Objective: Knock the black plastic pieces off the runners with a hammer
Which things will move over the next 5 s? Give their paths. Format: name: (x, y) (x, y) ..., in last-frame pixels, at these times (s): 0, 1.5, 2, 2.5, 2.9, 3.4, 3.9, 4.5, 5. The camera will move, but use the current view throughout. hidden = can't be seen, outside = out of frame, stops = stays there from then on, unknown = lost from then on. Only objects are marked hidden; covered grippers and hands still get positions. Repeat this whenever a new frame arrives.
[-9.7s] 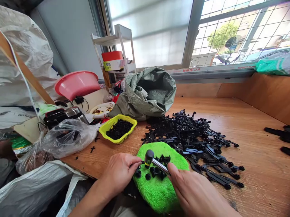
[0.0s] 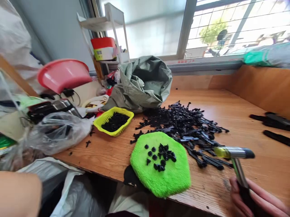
hammer with yellow and black head: (239, 171) hidden hidden (183, 145) (162, 136) (160, 144) (190, 152) (186, 154) (165, 148)
black plastic runner: hidden (140, 140) (141, 141) (141, 141) (141, 141) (140, 141) (141, 139) (147, 141) (146, 141)

